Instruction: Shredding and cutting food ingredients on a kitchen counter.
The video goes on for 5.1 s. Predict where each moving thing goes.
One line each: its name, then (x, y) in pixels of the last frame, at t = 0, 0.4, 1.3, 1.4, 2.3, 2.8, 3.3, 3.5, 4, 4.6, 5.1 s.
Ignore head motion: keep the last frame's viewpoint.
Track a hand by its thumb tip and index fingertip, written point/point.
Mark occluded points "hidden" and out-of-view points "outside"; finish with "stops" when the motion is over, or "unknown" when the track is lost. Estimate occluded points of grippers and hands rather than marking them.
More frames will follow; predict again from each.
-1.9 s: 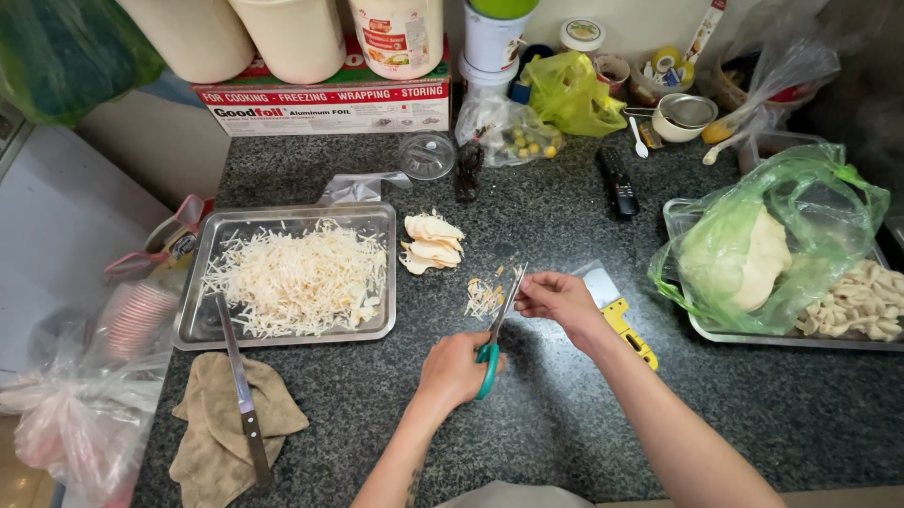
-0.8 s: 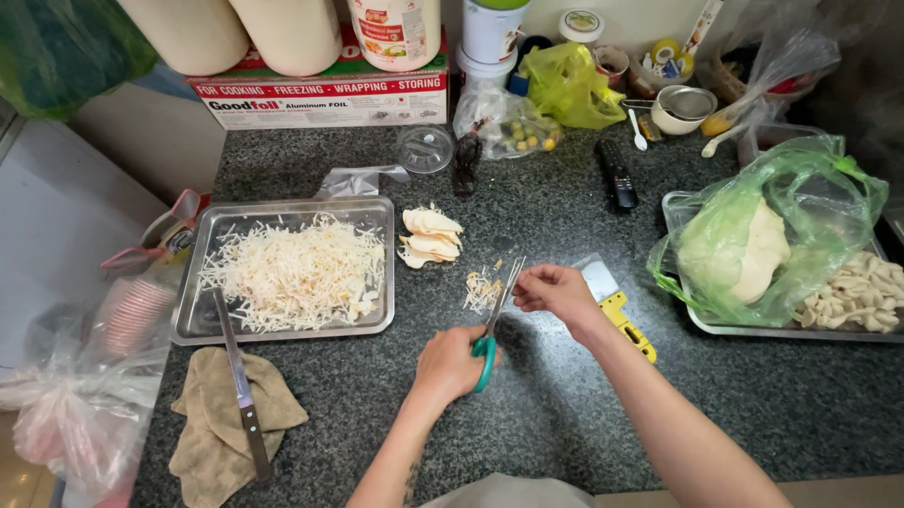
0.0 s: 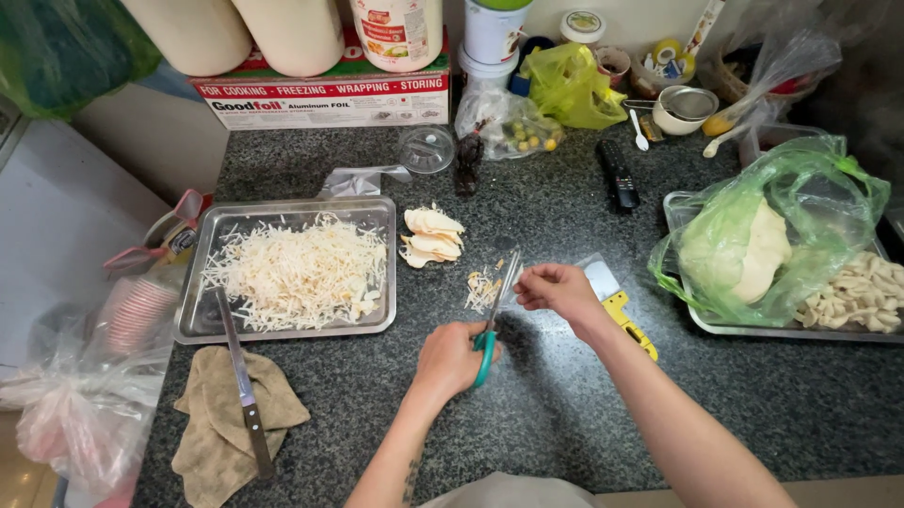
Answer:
teal-handled scissors: (492, 320) (495, 323) (497, 325) (496, 324) (497, 324) (496, 325) (475, 320) (477, 332) (453, 313) (417, 315) (439, 309)
oval thin white food slice: hidden hidden hidden hidden hidden hidden hidden hidden hidden (447, 215) (506, 213)
left hand: (499, 351)/(492, 335) (501, 355)/(495, 349) (500, 356)/(496, 339) (501, 355)/(495, 337) (503, 354)/(498, 337) (502, 354)/(499, 340) (478, 349)/(472, 328) (476, 359)/(473, 352) (462, 340)/(460, 323) (435, 333)/(431, 320) (452, 329)/(446, 315)
right hand: (522, 277)/(520, 280) (521, 276)/(519, 277) (522, 280)/(520, 283) (523, 281)/(520, 283) (521, 275)/(520, 277) (520, 278)/(520, 283) (525, 273)/(522, 282) (529, 277)/(530, 274) (514, 265)/(519, 278) (459, 222)/(453, 205) (505, 216)/(498, 213)

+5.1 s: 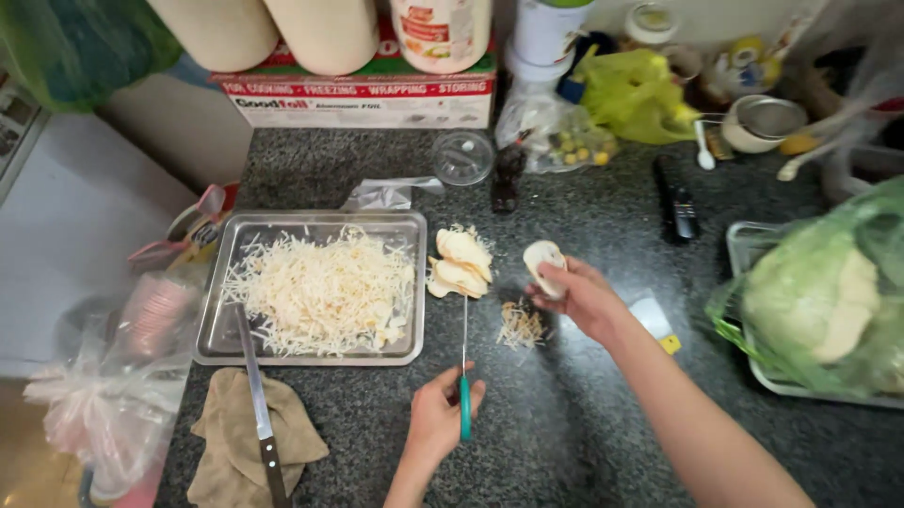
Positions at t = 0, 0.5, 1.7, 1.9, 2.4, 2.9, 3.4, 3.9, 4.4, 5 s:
teal-handled scissors: (465, 365) (502, 383) (517, 395) stops
oval thin white food slice: (545, 265) (581, 318) (564, 359) (562, 359) (559, 366) (561, 359) (560, 362) (561, 358) (560, 361) (563, 354)
left hand: (478, 391)/(472, 371) (512, 417)/(503, 392) (522, 430)/(514, 410) (528, 433)/(515, 401) (526, 432)/(516, 407) (525, 434)/(515, 405) (521, 434)/(512, 406) (522, 437)/(513, 405) (522, 432)/(519, 410) (523, 436)/(512, 406)
right hand: (544, 270)/(536, 262) (580, 330)/(582, 311) (553, 347)/(548, 341) (543, 346)/(547, 340) (538, 348)/(542, 343) (547, 342)/(549, 339) (544, 347)/(547, 347) (549, 341)/(552, 337) (543, 346)/(547, 346) (549, 341)/(552, 337)

